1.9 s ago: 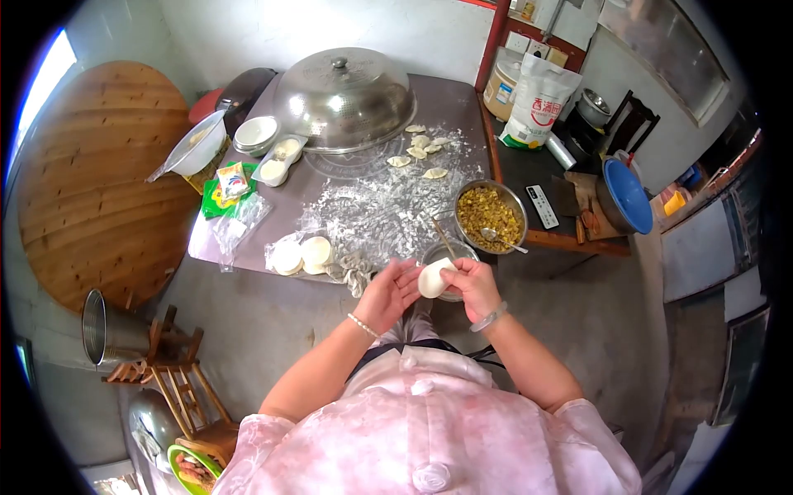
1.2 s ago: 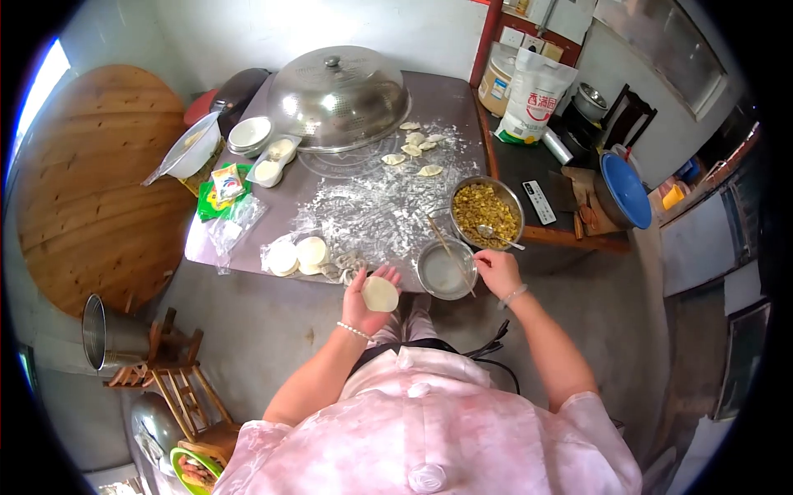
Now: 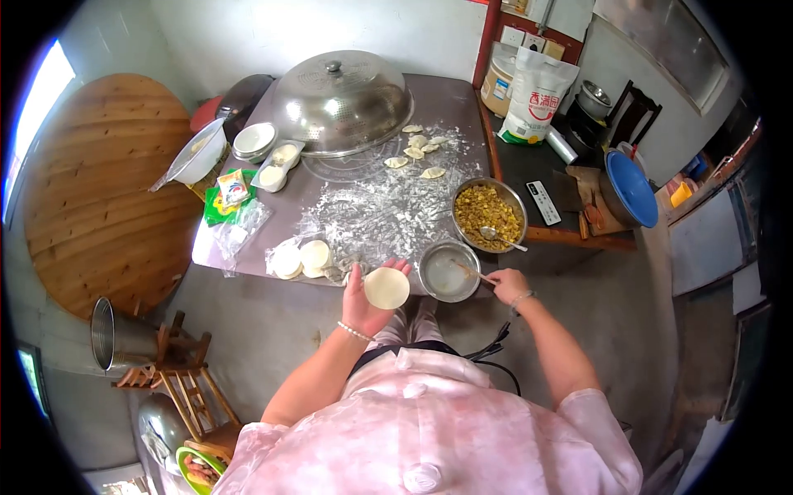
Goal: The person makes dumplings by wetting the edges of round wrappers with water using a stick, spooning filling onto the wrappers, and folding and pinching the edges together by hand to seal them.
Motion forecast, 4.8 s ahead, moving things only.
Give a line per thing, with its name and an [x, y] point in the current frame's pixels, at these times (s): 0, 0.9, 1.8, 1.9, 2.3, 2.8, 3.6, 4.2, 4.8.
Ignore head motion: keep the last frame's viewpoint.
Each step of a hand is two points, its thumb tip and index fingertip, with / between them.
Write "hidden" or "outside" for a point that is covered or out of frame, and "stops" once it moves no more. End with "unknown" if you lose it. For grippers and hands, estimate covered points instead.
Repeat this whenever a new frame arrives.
wooden stick: [475, 273] [435, 296] [464, 280] [470, 283] [457, 282] [416, 302] [404, 292] [403, 290] [453, 252]
right hand: [496, 284]/[488, 278] [478, 303]/[467, 292] [490, 284]/[483, 281] [491, 286]/[486, 283] [493, 291]/[481, 283] [473, 305]/[463, 297] [465, 302]/[453, 291] [459, 301]/[446, 291] [473, 271]/[465, 259]

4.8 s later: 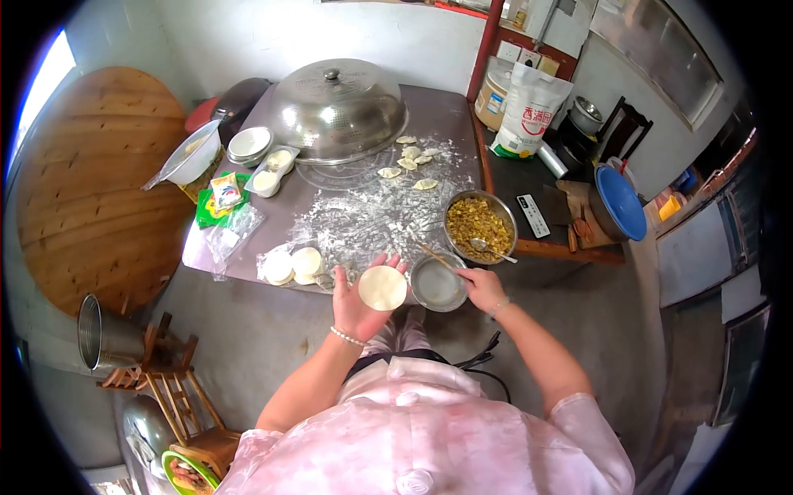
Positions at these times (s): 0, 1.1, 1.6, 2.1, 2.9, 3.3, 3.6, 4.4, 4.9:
round dumpling wrapper: [383, 288] [392, 295] [395, 296] [388, 295] [393, 296] [394, 298] [395, 297] [402, 287] [406, 261]
wooden stick: [445, 262] [459, 253] stops
metal spoon: [491, 250] [493, 249] [488, 251] [475, 246] [474, 249] [474, 250] [473, 253] [494, 249] [468, 244]
left hand: [335, 266]/[386, 255] [348, 270]/[397, 262] [350, 269]/[398, 262] [344, 268]/[393, 260] [348, 271]/[397, 264] [350, 271]/[399, 264] [351, 271]/[399, 264] [359, 261]/[406, 255] [366, 240]/[406, 231]
right hand: [464, 282]/[456, 269] [515, 245]/[517, 233] [499, 258]/[507, 262] [480, 250]/[481, 253] [484, 251]/[484, 256] [486, 255]/[484, 262] [481, 257]/[481, 262] [504, 253]/[503, 257] [495, 258]/[490, 262]

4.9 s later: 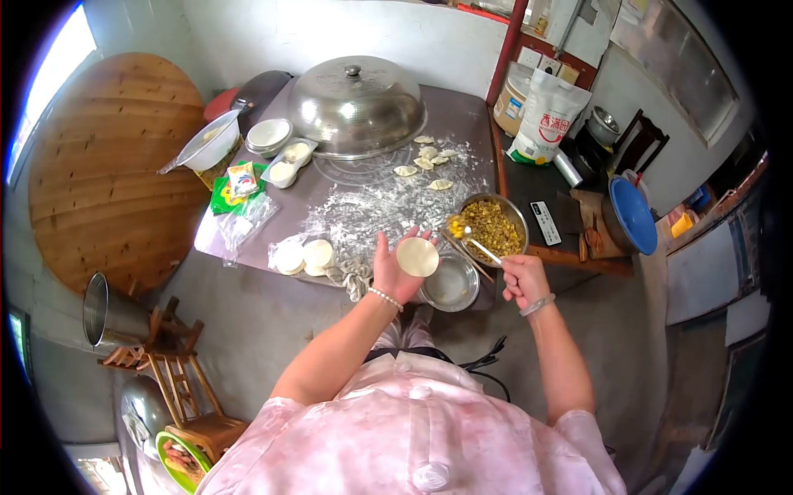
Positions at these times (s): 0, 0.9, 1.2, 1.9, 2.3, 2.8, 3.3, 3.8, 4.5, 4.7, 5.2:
round dumpling wrapper: [416, 257] [422, 254] [424, 255] [423, 256] [421, 257] [423, 269] [427, 282] [433, 289] [443, 293] [447, 293] [455, 298]
metal spoon: [478, 245] [455, 261] [455, 262] [458, 258] [492, 243] hidden hidden hidden hidden hidden hidden
left hand: [378, 234]/[418, 228] [389, 231]/[426, 226] [391, 231]/[428, 226] [391, 231]/[428, 227] [389, 232]/[427, 228] [386, 239]/[431, 237] [395, 249]/[442, 250] [404, 256]/[457, 264] [429, 289]/[455, 267] [449, 308]/[451, 270] [437, 304]/[440, 297]
right hand: [504, 261]/[499, 264] [478, 283]/[478, 280] [477, 287]/[476, 277] [484, 281]/[483, 273] [515, 258]/[514, 260] [466, 289]/[460, 279] [447, 300]/[448, 293] [454, 287]/[457, 283] [460, 289]/[465, 281] [469, 289]/[476, 273] [475, 295]/[481, 276]

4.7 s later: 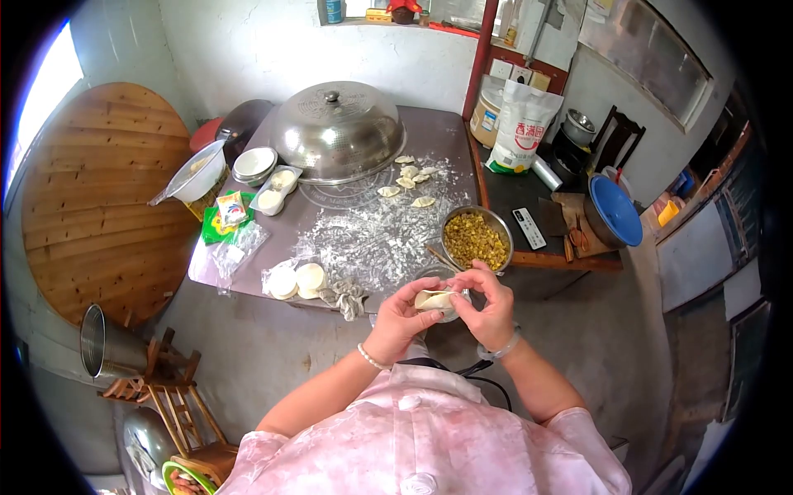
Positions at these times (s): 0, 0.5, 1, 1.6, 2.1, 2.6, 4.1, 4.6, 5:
round dumpling wrapper: [435, 301] [443, 305] [439, 307] [435, 309] [433, 315] [427, 316] [440, 325] stops
left hand: [438, 314]/[437, 279] [427, 312]/[429, 305] [435, 315]/[434, 290] [419, 308]/[427, 297] [434, 318]/[435, 306] [431, 315]/[432, 312] [441, 329]/[441, 319] [442, 327]/[439, 304] [435, 322]/[435, 314]
right hand: [456, 295]/[460, 279] [461, 299]/[465, 281] [454, 305]/[459, 287] [443, 320]/[455, 284] [444, 318]/[446, 308] [447, 319]/[451, 317] stops

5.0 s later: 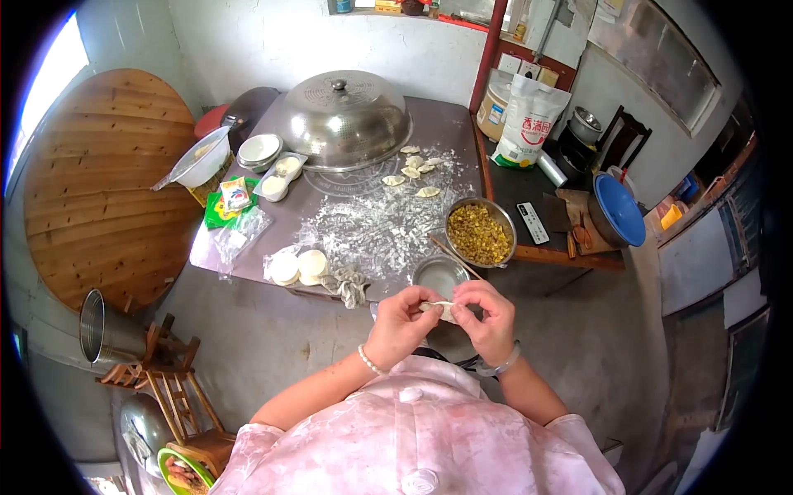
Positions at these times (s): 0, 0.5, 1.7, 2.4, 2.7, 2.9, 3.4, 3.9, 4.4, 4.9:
round dumpling wrapper: [442, 308] [443, 316] [438, 309] [442, 290] [434, 283] [432, 286] [433, 284] [398, 184] stops
left hand: [438, 310]/[438, 302] [444, 320]/[446, 308] [441, 313]/[442, 306] [426, 297]/[425, 290] [443, 313]/[444, 314] [440, 313]/[444, 319] [410, 304]/[414, 310] [390, 301]/[395, 306] [350, 300]/[349, 299] [304, 277]/[297, 268]
right hand: [455, 308]/[459, 304] [456, 311]/[459, 303] [448, 304]/[452, 299] [443, 289]/[439, 287] [437, 284]/[434, 280] [433, 285]/[431, 280] [435, 283]/[429, 282] [425, 217]/[431, 213] [452, 272]/[451, 271] [457, 283]/[455, 283]

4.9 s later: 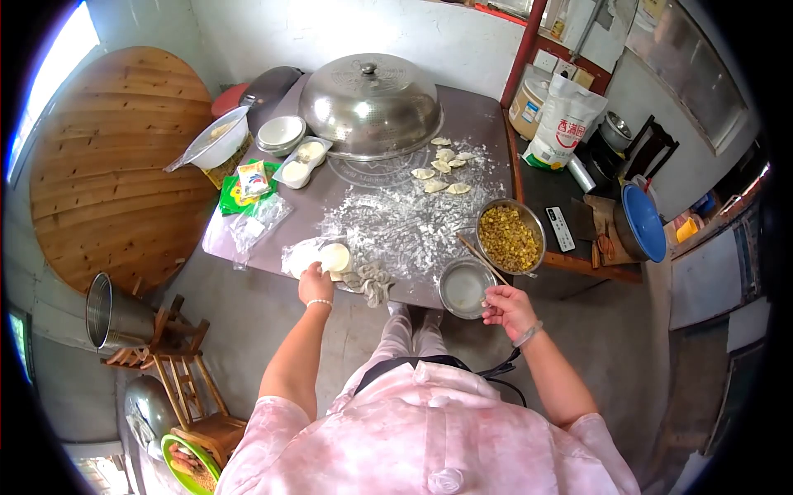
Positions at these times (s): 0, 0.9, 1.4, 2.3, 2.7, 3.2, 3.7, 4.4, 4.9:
round dumpling wrapper: [333, 256] [333, 256] [333, 256] [333, 256] [335, 258] [337, 257] [413, 276] [450, 322] [461, 318]
left hand: [326, 273]/[319, 263] [330, 270]/[331, 264] [329, 273]/[328, 273] [321, 267]/[317, 268] [319, 264]/[317, 266] [322, 249]/[316, 253] [390, 260]/[395, 267] [434, 313]/[436, 302] [452, 314]/[457, 321]
right hand: [490, 295]/[488, 293] [487, 305]/[483, 304] [487, 305]/[483, 304] [483, 306]/[480, 305] [487, 307]/[483, 306] [485, 306]/[481, 307] [428, 307]/[430, 264] [459, 316]/[450, 308] [474, 323]/[471, 312]

